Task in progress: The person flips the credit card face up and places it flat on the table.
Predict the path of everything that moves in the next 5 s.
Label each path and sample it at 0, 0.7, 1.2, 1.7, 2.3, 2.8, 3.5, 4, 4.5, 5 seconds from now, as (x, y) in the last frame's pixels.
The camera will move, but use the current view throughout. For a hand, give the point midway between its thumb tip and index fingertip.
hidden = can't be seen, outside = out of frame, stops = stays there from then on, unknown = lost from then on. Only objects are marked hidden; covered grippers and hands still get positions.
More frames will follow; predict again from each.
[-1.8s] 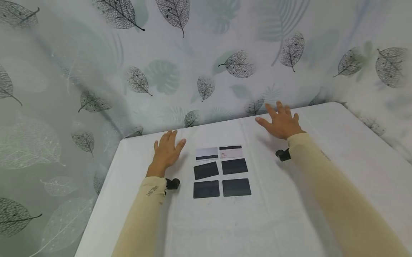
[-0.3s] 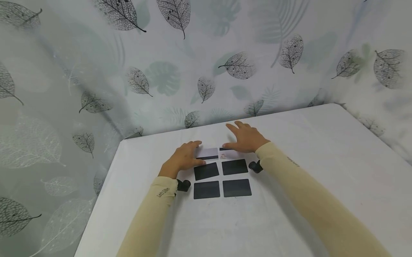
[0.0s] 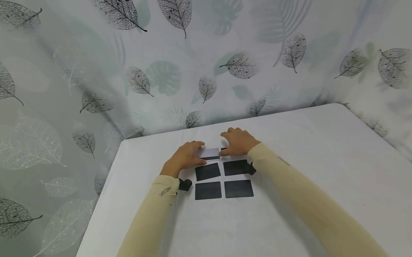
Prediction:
pale lavender credit card: (209, 153) (209, 154) (207, 152) (207, 152) (206, 152) (205, 151) (204, 150) (203, 148) stops
right hand: (222, 145) (219, 155) (216, 153) (215, 153) (215, 153) (211, 153) (210, 152) stops

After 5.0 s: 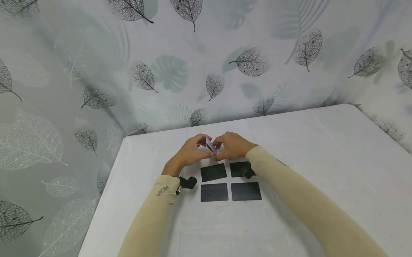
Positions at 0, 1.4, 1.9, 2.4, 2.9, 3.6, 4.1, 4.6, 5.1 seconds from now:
pale lavender credit card: (211, 146) (211, 146) (212, 147) (212, 148) (213, 149) (213, 153) (215, 154) stops
left hand: (213, 147) (215, 148) (215, 149) (214, 152) (213, 152) (212, 155) (212, 156) (212, 156) (218, 154)
right hand: (214, 153) (214, 145) (216, 146) (219, 147) (222, 148) (223, 153) (223, 155) (224, 155) (229, 153)

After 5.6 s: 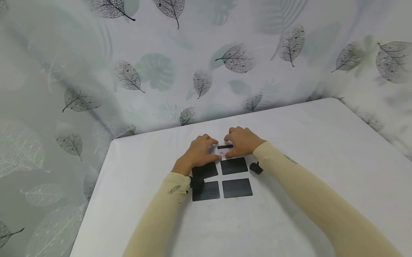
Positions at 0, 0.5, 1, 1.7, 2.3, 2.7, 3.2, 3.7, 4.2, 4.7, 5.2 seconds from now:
left hand: (221, 150) (225, 151) (224, 151) (225, 150) (225, 149) (225, 149) (224, 148) (224, 146) (225, 146) stops

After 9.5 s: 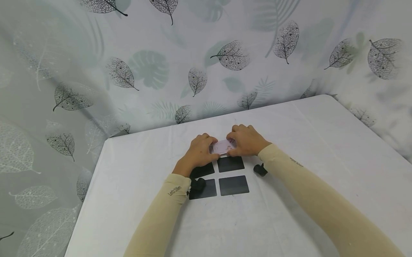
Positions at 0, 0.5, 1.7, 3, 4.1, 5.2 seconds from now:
pink patterned credit card: (223, 147) (223, 147) (233, 154) stops
left hand: (220, 148) (220, 148) (209, 154) (204, 169) stops
right hand: (229, 147) (230, 147) (224, 151) (211, 169) stops

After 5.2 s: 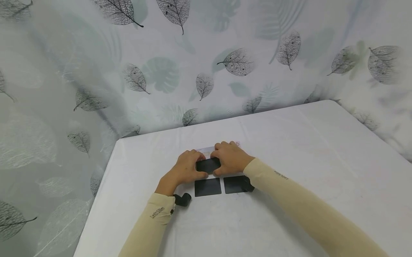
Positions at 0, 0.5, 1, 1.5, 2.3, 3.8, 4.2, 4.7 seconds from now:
black credit card: (208, 166) (209, 165) (208, 165) (208, 163) (208, 161) (207, 157) (203, 155) (204, 158)
left hand: (208, 167) (208, 167) (207, 166) (207, 165) (207, 162) (211, 159) stops
right hand: (214, 167) (214, 166) (214, 166) (214, 165) (214, 165) (212, 163) (212, 161) (212, 157)

